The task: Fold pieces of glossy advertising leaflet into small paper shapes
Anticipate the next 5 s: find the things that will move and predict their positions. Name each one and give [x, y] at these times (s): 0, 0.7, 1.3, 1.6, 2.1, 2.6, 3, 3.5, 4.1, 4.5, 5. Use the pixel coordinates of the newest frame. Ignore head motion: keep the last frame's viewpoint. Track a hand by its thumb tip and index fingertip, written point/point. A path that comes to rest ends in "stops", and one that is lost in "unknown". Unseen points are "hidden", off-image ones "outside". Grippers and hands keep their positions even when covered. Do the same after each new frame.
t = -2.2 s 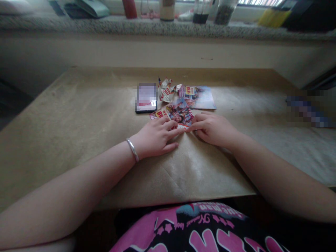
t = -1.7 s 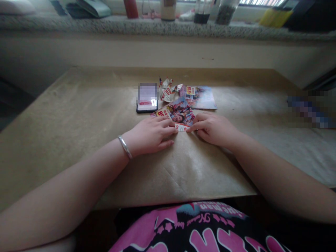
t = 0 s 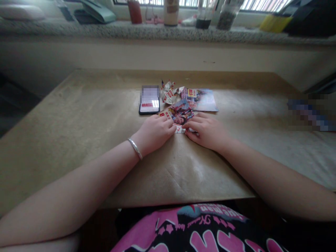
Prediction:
left hand: [172, 131]/[171, 131] [178, 131]/[174, 130] [180, 129]/[175, 131] [176, 129]/[173, 130] [174, 127]/[171, 129] [174, 127]/[171, 129] [174, 128]/[171, 130] [180, 130]/[177, 131] [175, 131]/[172, 134] [169, 129]/[166, 131] [167, 128]/[166, 128]
right hand: [186, 132]/[183, 129] [187, 128]/[186, 129] [188, 131]/[187, 133] [194, 130]/[193, 132] [201, 127]/[202, 129] [208, 127]/[208, 128] [208, 128]/[209, 129] [188, 132]/[190, 133] [191, 134]/[191, 136] [193, 135]/[195, 137] [195, 137]/[195, 139]

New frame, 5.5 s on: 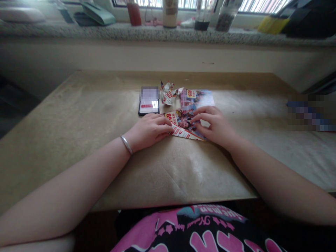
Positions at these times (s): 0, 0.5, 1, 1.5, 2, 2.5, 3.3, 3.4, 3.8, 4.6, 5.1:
glossy leaflet sheet with red print: [183, 124] [187, 125] [190, 128] [188, 130] [187, 124] [186, 122] [185, 121] [185, 121] [187, 123] [190, 126] [193, 128]
left hand: [170, 133]/[174, 132] [169, 131]/[175, 133] [170, 133]/[174, 132] [169, 132]/[172, 129] [171, 134]/[175, 126] [173, 136]/[175, 130] [169, 133]/[172, 129] [168, 133]/[172, 129] [171, 138]/[178, 130] [169, 137]/[178, 128] [172, 142]/[182, 133]
right hand: [196, 124]/[191, 124] [198, 118]/[194, 108] [204, 123]/[200, 112] [199, 124]/[202, 125] [201, 124]/[207, 120] [198, 126]/[195, 127] [198, 132]/[193, 130] [197, 132]/[192, 132] [196, 135]/[195, 137] [195, 127]/[198, 128] [199, 131]/[205, 131]

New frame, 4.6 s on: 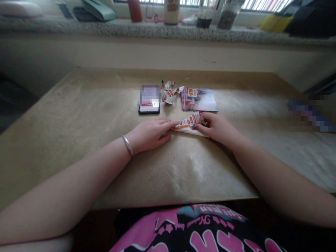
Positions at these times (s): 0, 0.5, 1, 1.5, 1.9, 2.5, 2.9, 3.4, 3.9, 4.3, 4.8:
glossy leaflet sheet with red print: [191, 125] [194, 127] [188, 128] [188, 126] [186, 126] [185, 127] stops
left hand: [170, 136]/[178, 127] [173, 141]/[182, 132] [174, 140]/[183, 133] [174, 139]/[183, 133] [175, 140]/[185, 133] [175, 138]/[182, 132] [175, 138]/[182, 132] [177, 138]/[180, 133] [173, 138]/[178, 133] stops
right hand: [196, 126]/[199, 127] [200, 130]/[206, 131] [191, 129]/[193, 129] [190, 125]/[193, 126] [188, 127]/[192, 128] [186, 127]/[190, 129] stops

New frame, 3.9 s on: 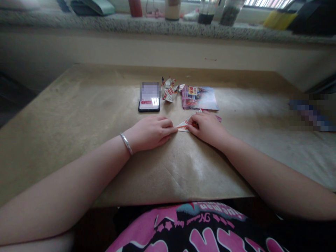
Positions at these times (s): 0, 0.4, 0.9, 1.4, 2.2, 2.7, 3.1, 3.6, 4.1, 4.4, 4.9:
glossy leaflet sheet with red print: [185, 125] [184, 126] [184, 126] [184, 126] [185, 125] [191, 122] [191, 122] [191, 121] [186, 118] [187, 119] [189, 117]
left hand: [173, 136]/[178, 131] [174, 136]/[180, 131] [173, 135]/[178, 132] [167, 133]/[172, 134] [175, 137]/[182, 132] [174, 139]/[183, 131] [174, 138]/[182, 132] [173, 138]/[181, 133] [173, 136]/[179, 134] [172, 137]/[180, 133] [177, 140]/[184, 131]
right hand: [187, 126]/[190, 127] [185, 127]/[189, 128] [185, 126]/[190, 128] [185, 127]/[190, 128] [185, 127]/[189, 128] [195, 122]/[197, 124] [197, 120]/[200, 122] [197, 118]/[199, 120] [190, 114]/[192, 114] [192, 118]/[194, 112] [196, 118]/[198, 111]

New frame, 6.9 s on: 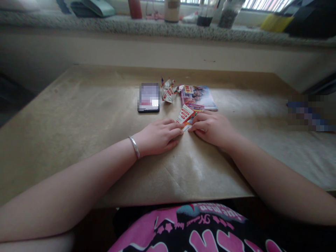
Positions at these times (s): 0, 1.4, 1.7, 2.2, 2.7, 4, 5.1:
left hand: [178, 142]/[182, 135] [169, 138]/[174, 138] [168, 138]/[172, 140] [168, 135]/[171, 136] [173, 134]/[174, 134] [170, 124]/[167, 126] [177, 127]/[173, 126]
right hand: [194, 129]/[188, 132] [215, 123]/[208, 126] [216, 123]/[208, 126] [214, 118]/[208, 119] [192, 126]/[191, 126] [194, 125]/[192, 128] [190, 126]/[187, 129]

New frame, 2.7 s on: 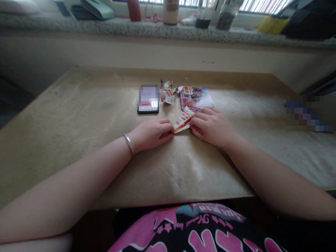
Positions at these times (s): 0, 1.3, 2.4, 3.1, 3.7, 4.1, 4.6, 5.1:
glossy leaflet sheet with red print: [184, 120] [181, 123] [181, 123] [181, 123] [181, 121] [180, 123] [179, 127] [178, 127]
left hand: [172, 135]/[173, 136] [170, 125]/[166, 128] [176, 129]/[172, 127] [172, 128]/[168, 131] [168, 127]/[163, 130] [169, 132]/[165, 135] [171, 136]/[174, 138] [169, 133]/[175, 130]
right hand: [191, 127]/[191, 127] [193, 126]/[191, 129] [189, 127]/[187, 130] [193, 127]/[192, 128] [201, 124]/[201, 125] [198, 123]/[199, 127] [191, 129]/[191, 127] [189, 131]/[186, 125]

